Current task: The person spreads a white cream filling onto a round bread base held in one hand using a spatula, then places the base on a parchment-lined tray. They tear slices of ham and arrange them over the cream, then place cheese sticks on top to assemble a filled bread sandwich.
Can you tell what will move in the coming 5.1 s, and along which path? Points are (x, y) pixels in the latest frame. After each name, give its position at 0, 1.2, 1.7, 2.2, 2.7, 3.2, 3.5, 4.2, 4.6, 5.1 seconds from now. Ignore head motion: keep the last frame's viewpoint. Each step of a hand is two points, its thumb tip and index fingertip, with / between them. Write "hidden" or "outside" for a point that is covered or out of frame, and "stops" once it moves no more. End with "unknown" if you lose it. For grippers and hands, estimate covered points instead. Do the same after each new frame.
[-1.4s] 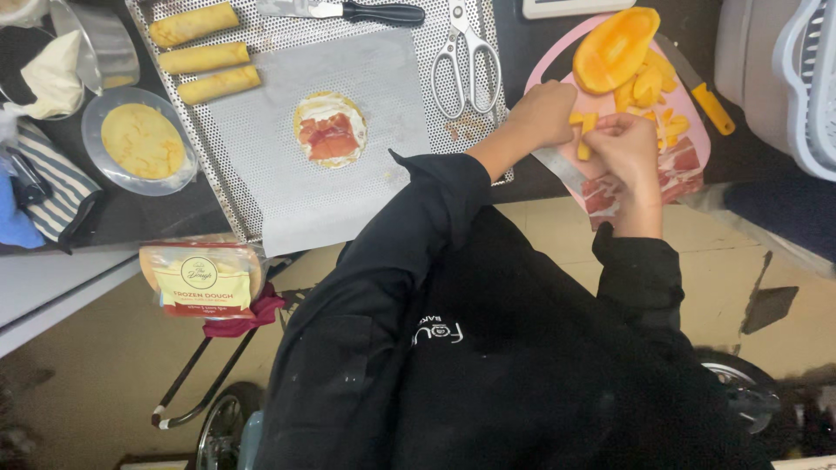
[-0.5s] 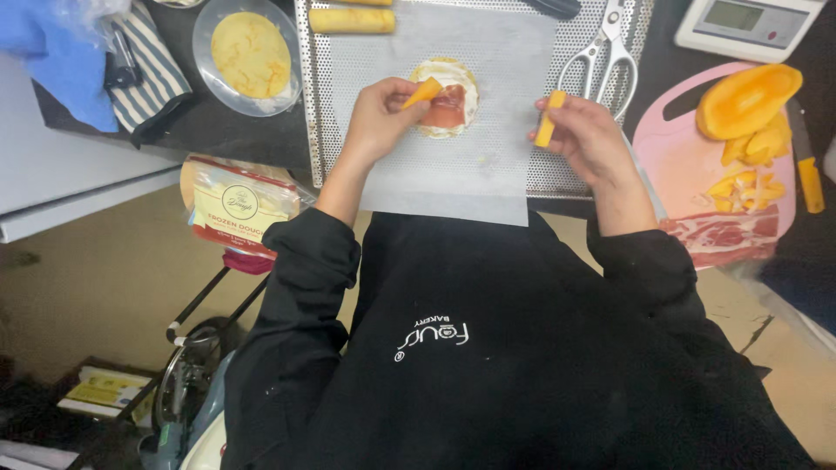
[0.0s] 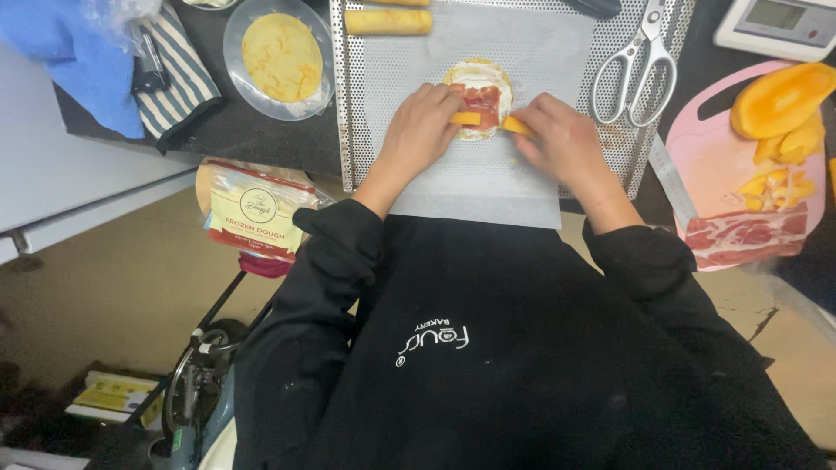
yellow mango stick: (516, 125) (491, 116) (497, 117) (492, 116) (509, 114) stops
yellow-handled knife: (832, 170) (832, 170) (832, 170) (832, 170) (832, 170) (832, 170) (832, 170) hidden hidden (815, 224)
left hand: (456, 127)/(457, 109) (466, 127)/(464, 107) (467, 128)/(465, 110) (467, 129)/(465, 109) (489, 129)/(483, 109) (431, 128)/(430, 108) (443, 133)/(442, 113) (411, 138)/(409, 119) (422, 140)/(423, 113) (484, 127)/(484, 102)
right hand: (518, 138)/(514, 117) (503, 130)/(499, 108) (504, 128)/(500, 110) (502, 130)/(503, 109) (588, 36)/(579, 3) unknown

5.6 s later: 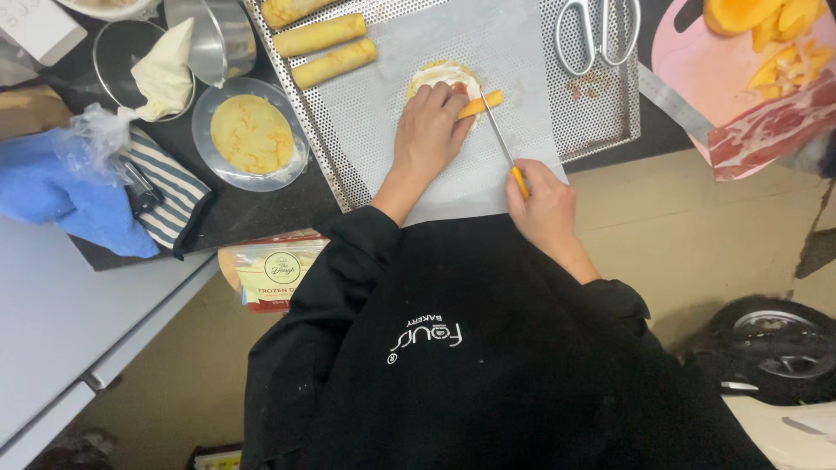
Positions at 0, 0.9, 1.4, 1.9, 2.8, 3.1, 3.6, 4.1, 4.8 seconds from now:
yellow-handled knife: (506, 150) (495, 149) (492, 147) (496, 154) (516, 156) (514, 151) (525, 144) (515, 137) (567, 107)
left hand: (470, 119)/(465, 102) (475, 119)/(468, 104) (473, 120)/(469, 101) (473, 119)/(468, 103) (478, 117)/(474, 102) (474, 112)/(469, 102) (489, 110)/(486, 98) (484, 111)/(480, 101) (471, 112)/(468, 99)
right hand: (510, 173)/(516, 162) (505, 175)/(509, 161) (501, 174)/(505, 161) (505, 184)/(510, 173) (518, 184)/(524, 171) (513, 175)/(516, 164) (524, 175)/(530, 163) (514, 169)/(517, 158) (559, 135)/(566, 117)

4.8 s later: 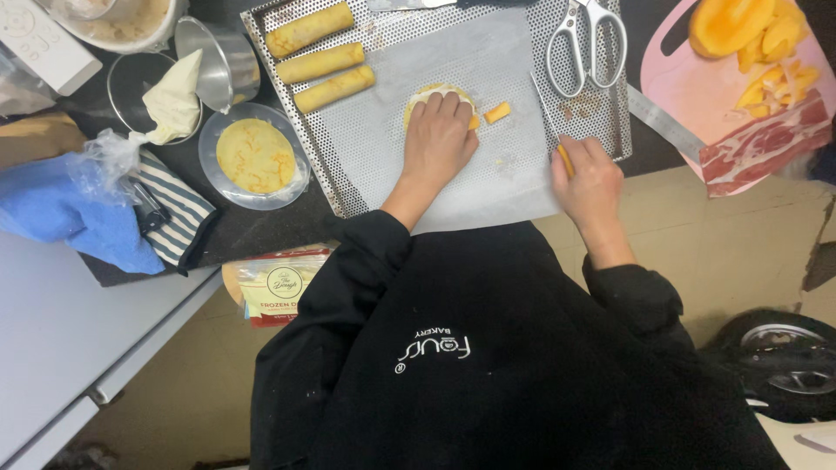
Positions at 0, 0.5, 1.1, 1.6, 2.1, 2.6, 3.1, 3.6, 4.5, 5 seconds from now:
yellow mango stick: (474, 123) (474, 123) (458, 131) (465, 128) (469, 126) (473, 126) stops
yellow-handled knife: (554, 132) (510, 116) stops
small mango piece: (498, 112) (496, 116) hidden hidden (499, 88) stops
left hand: (468, 131)/(466, 119) (448, 148)/(441, 129) (438, 150)/(430, 133) (440, 151)/(434, 127) (438, 152)/(427, 134) (442, 151)/(433, 130) (440, 166)/(427, 149) (443, 169)/(430, 154) (444, 149)/(441, 133) (441, 146)/(441, 140)
right hand: (555, 153)/(561, 136) (511, 126)/(501, 104) (482, 134)/(472, 115) (480, 136)/(473, 118) (481, 134)/(474, 114) (480, 137)/(475, 116) (488, 148)/(497, 135) (482, 154)/(487, 131) (478, 141)/(470, 124) (485, 137)/(476, 121)

